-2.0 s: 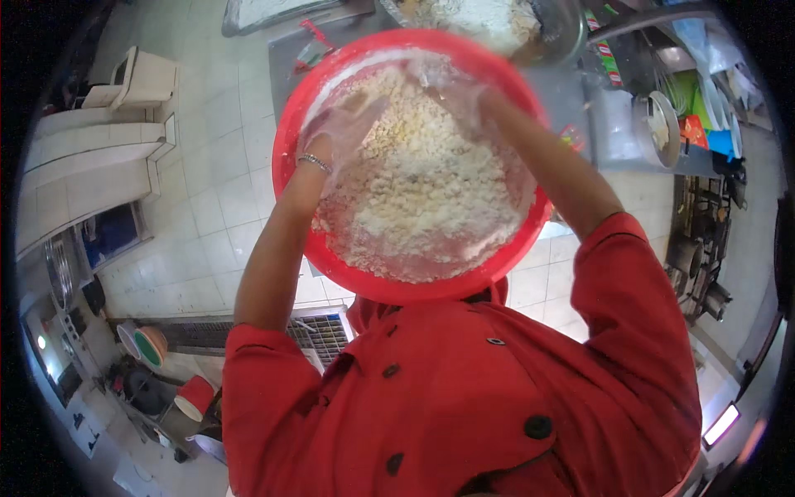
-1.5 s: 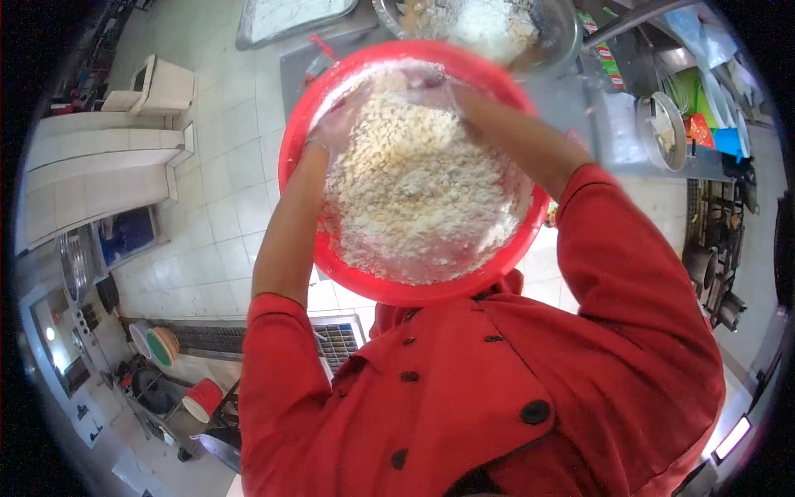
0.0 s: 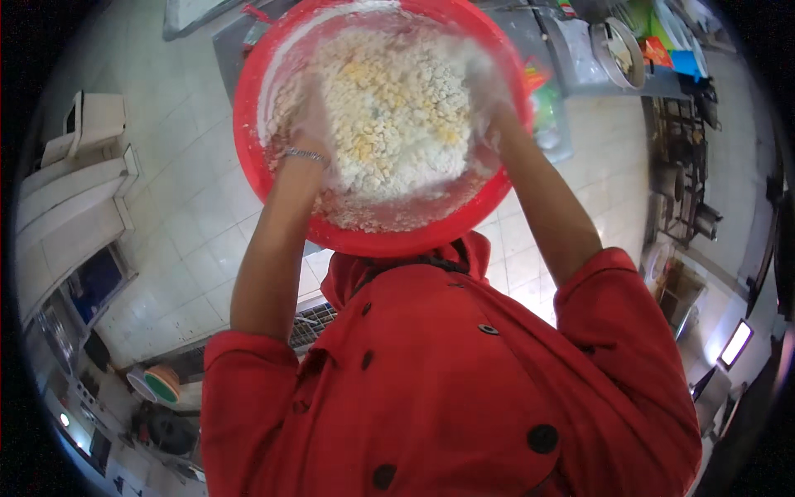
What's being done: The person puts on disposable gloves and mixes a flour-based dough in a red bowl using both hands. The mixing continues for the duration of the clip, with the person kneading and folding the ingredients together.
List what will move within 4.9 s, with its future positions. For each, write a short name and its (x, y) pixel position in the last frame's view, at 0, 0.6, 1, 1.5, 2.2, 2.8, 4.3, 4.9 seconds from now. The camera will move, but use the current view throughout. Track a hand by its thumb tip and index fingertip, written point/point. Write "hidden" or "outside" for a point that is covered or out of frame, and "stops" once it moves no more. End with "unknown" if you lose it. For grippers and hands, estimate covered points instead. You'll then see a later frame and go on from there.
crumbly flour dough mixture: (388, 118) (383, 109) (383, 124) (374, 127) (375, 115) (371, 116) (384, 122) (388, 125)
left hand: (318, 84)/(329, 88) (339, 71)/(335, 57) (350, 63)/(360, 58) (342, 49)/(344, 30) (331, 97)/(316, 93) (312, 133)/(306, 120) (365, 79)/(380, 68) (358, 105)/(335, 117)
right hand: (476, 60)/(468, 65) (443, 62)/(434, 62) (421, 61)/(409, 58) (427, 54)/(416, 44) (392, 217)/(362, 199) (439, 101)/(431, 80) (453, 62)/(442, 47) (434, 134)/(430, 127)

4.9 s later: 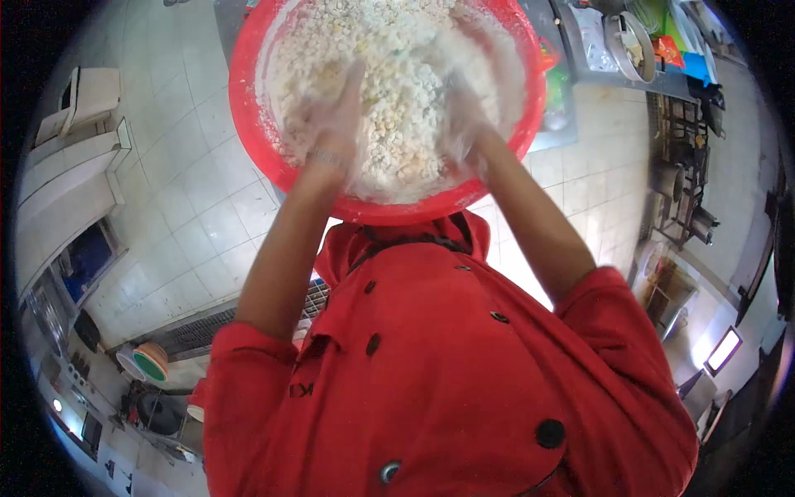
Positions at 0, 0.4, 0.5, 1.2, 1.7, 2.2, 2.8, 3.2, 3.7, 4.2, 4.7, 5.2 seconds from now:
crumbly flour dough mixture: (391, 93) (389, 86) (386, 90) (384, 94) (384, 93) (377, 67) (360, 85) (375, 90) (379, 83) (381, 75) (383, 91) (387, 78)
left hand: (362, 69)/(336, 82) (374, 64)/(362, 58) (373, 70)/(375, 56) (367, 51)/(358, 47) (316, 52)/(306, 45) (320, 45)/(307, 43) (280, 65)/(297, 62) (330, 27)/(333, 18) (354, 56)/(347, 33) (340, 70)/(330, 56) (353, 100)/(358, 96) (361, 72)/(344, 80)
right hand: (438, 106)/(434, 100) (424, 85)/(419, 66) (415, 82)/(411, 63) (446, 62)/(456, 56) (446, 49)/(449, 51) (443, 33)/(445, 31) (394, 42)/(386, 37) (431, 25)/(436, 18) (451, 87)/(448, 57) (403, 87)/(384, 56) (463, 78)/(454, 68) (435, 69)/(433, 73)

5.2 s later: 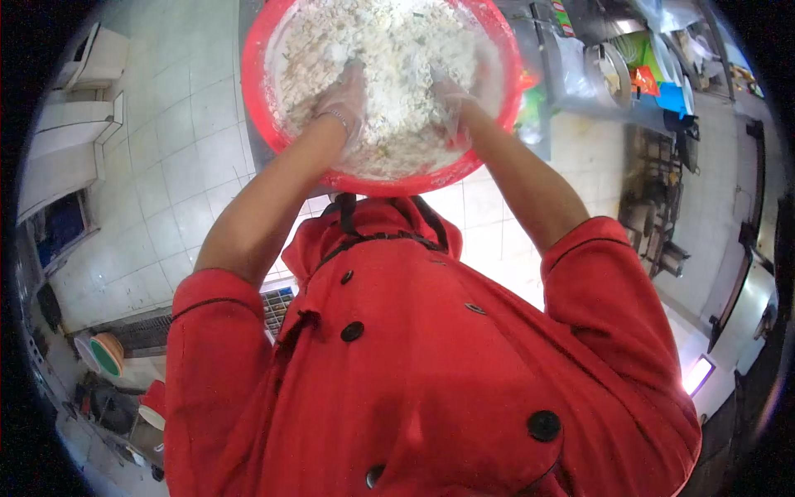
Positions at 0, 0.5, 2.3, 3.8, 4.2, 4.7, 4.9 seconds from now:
crumbly flour dough mixture: (383, 81) (387, 93) (381, 96) (374, 66) (387, 79) stops
left hand: (361, 70)/(343, 79) (390, 57)/(399, 46) (366, 180)/(362, 136) (340, 61)/(357, 43) (368, 62)/(383, 47) (364, 53)/(354, 45) (343, 58)/(340, 45)
right hand: (428, 77)/(424, 84) (445, 54)/(439, 44) (387, 130)/(385, 130) (420, 67)/(414, 70) (425, 66)/(411, 68) (466, 74)/(437, 55) (482, 68)/(430, 41)

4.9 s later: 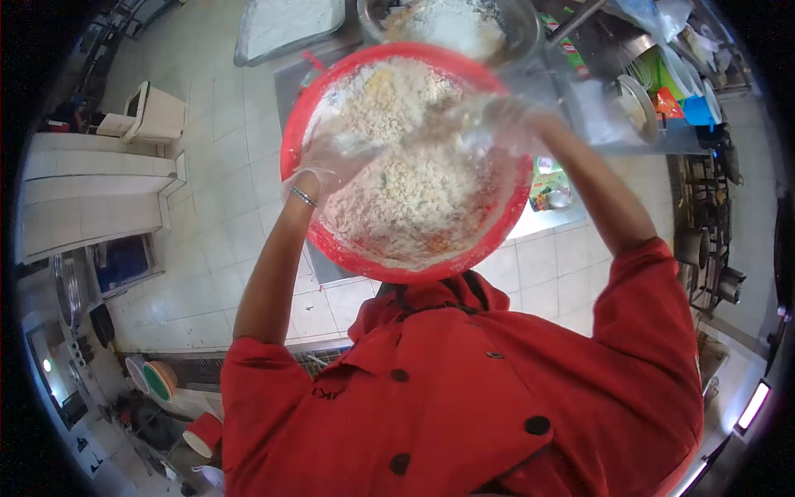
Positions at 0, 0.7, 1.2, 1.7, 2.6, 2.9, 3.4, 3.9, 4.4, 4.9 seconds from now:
left hand: (367, 152)/(364, 137) (366, 145)/(353, 136) (346, 140)/(379, 115) (355, 143)/(376, 114) (348, 116)/(363, 92) (359, 116)/(374, 96) (374, 195)/(361, 170) (339, 169)/(337, 159) (336, 134)/(339, 133) (388, 141)/(351, 105)
right hand: (492, 144)/(439, 126) (457, 123)/(447, 117) (426, 109)/(423, 106) (404, 117)/(386, 104) (374, 106)/(372, 102) (383, 117)/(386, 116) (453, 140)/(440, 117) (379, 102)/(379, 98) (368, 117)/(359, 112) (437, 123)/(423, 120)

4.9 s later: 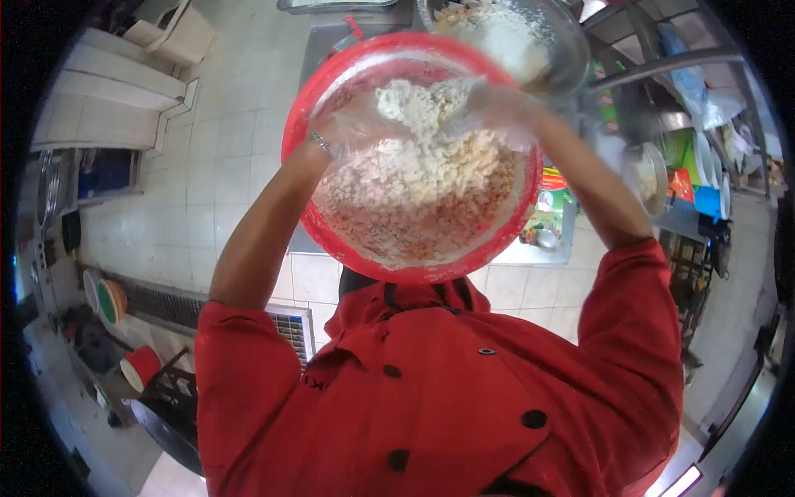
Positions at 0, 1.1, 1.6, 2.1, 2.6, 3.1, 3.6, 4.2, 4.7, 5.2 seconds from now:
left hand: (402, 131)/(376, 84) (417, 215)/(437, 178) (396, 147)/(406, 126) (454, 175)/(469, 159) (454, 163)/(461, 132) (453, 172)/(472, 161) (438, 165)/(459, 141) (413, 186)/(425, 153) (410, 151)/(421, 140) (419, 180)/(421, 167)
right hand: (456, 128)/(443, 121) (427, 221)/(442, 195) (543, 153)/(482, 141) (541, 110)/(480, 93) (556, 103)/(489, 91) (540, 113)/(482, 95) (551, 121)/(479, 94) (564, 146)/(490, 77) (533, 163)/(477, 104) (493, 107)/(485, 101)

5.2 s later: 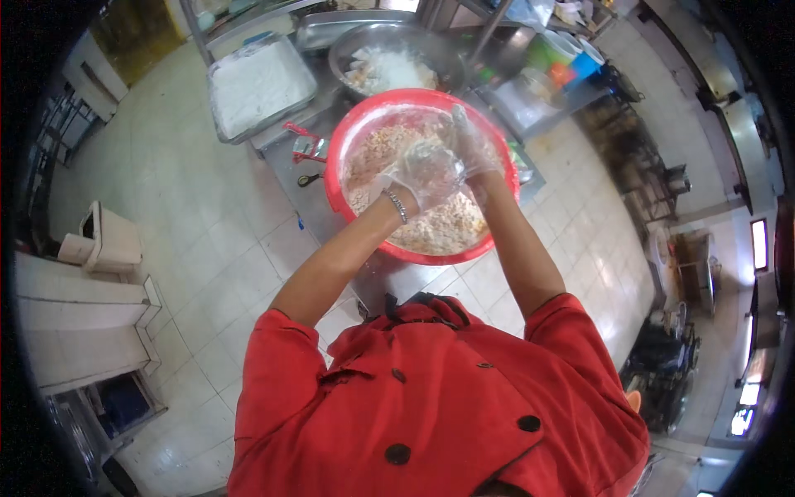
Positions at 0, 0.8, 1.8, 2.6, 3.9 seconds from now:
clear disposable plastic gloves: hidden (431, 139) (385, 148) (275, 130) (83, 200)
left hand: (450, 176)/(442, 171) (427, 144)/(420, 132) (402, 143)/(410, 145) (224, 186)/(218, 168) (81, 206)/(81, 203)
right hand: (454, 110)/(436, 115) (440, 156)/(433, 153) (404, 161)/(410, 152) (324, 73)/(326, 63) (79, 188)/(83, 180)

